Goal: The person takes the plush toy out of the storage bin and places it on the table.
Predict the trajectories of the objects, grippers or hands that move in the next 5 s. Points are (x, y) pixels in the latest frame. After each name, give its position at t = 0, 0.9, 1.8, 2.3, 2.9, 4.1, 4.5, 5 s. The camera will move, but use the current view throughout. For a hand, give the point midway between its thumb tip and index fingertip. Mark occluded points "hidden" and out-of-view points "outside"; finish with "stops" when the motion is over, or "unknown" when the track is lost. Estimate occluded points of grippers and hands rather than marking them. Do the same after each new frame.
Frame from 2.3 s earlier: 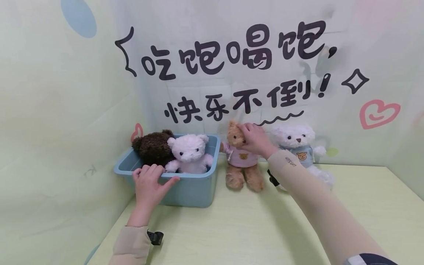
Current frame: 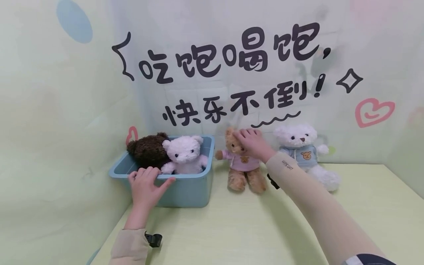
tan teddy bear in pink hoodie: (243, 160) (257, 162) stops
plain pinkish-white teddy bear: (186, 163) (186, 163) (186, 163) (186, 163) (186, 163) (186, 163) (186, 163) (186, 172)
blue plastic storage bin: (170, 183) (173, 189) (172, 189) (172, 191) (171, 195) stops
left hand: (161, 180) (163, 186) (164, 186) (162, 190) (160, 194) stops
right hand: (231, 144) (237, 147) (251, 117) (225, 124) (193, 154) (188, 161) (182, 154) (174, 150)

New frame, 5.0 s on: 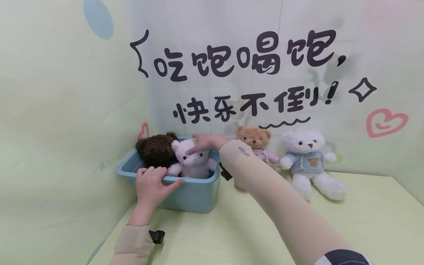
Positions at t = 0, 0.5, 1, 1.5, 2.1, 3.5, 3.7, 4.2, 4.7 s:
plain pinkish-white teddy bear: (193, 165) (193, 166) (192, 154) (196, 138) (197, 135) (202, 127) (204, 123) (215, 114) (229, 109)
right hand: (183, 144) (185, 153) (182, 137) (189, 115) (190, 112) (203, 106) (207, 101) (218, 89) (232, 82)

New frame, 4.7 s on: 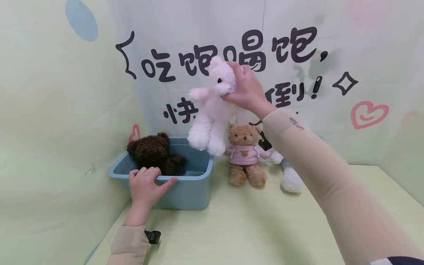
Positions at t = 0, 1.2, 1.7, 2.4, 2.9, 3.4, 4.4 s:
plain pinkish-white teddy bear: (216, 107) (277, 136) (293, 148) (329, 178) (334, 198) (326, 205) (322, 202)
right hand: (219, 80) (275, 105) (293, 120) (323, 151) (321, 170) (310, 184) (297, 175)

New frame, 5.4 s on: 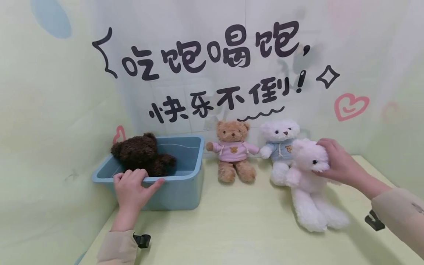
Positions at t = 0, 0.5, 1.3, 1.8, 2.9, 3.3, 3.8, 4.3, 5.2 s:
plain pinkish-white teddy bear: (310, 185) (315, 195) (311, 199) (322, 200) (314, 198) (305, 183) (324, 194) (329, 197) (312, 204)
right hand: (309, 160) (312, 180) (307, 187) (303, 173) (287, 169) (300, 156) (333, 170) (347, 185) (307, 199)

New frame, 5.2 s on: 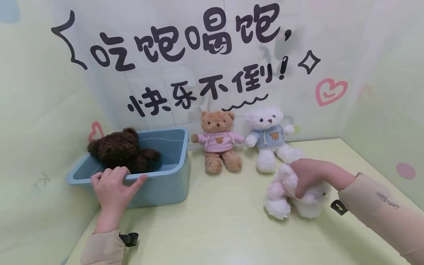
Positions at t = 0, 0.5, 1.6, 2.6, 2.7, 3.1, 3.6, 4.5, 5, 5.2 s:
plain pinkish-white teddy bear: (295, 190) (291, 190) (295, 187) (294, 185) (294, 184) (303, 187) stops
right hand: (291, 186) (277, 181) (286, 172) (267, 150) (269, 153) (281, 157) (270, 150) (272, 156) (278, 159) (275, 158)

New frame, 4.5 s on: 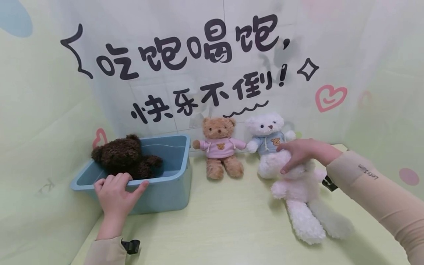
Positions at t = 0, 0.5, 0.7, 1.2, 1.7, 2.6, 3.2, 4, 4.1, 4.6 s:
blue plastic storage bin: (140, 185) (140, 185) (141, 185) (140, 185) (140, 185) (139, 185) (138, 187) (134, 196) (133, 197) (128, 203)
left hand: (133, 183) (133, 183) (133, 183) (133, 183) (133, 183) (129, 184) (129, 189) (124, 199) (122, 201) (119, 207)
right hand: (273, 161) (279, 164) (276, 163) (268, 159) (265, 153) (195, 145) (179, 160) (181, 168) (182, 169) (182, 174)

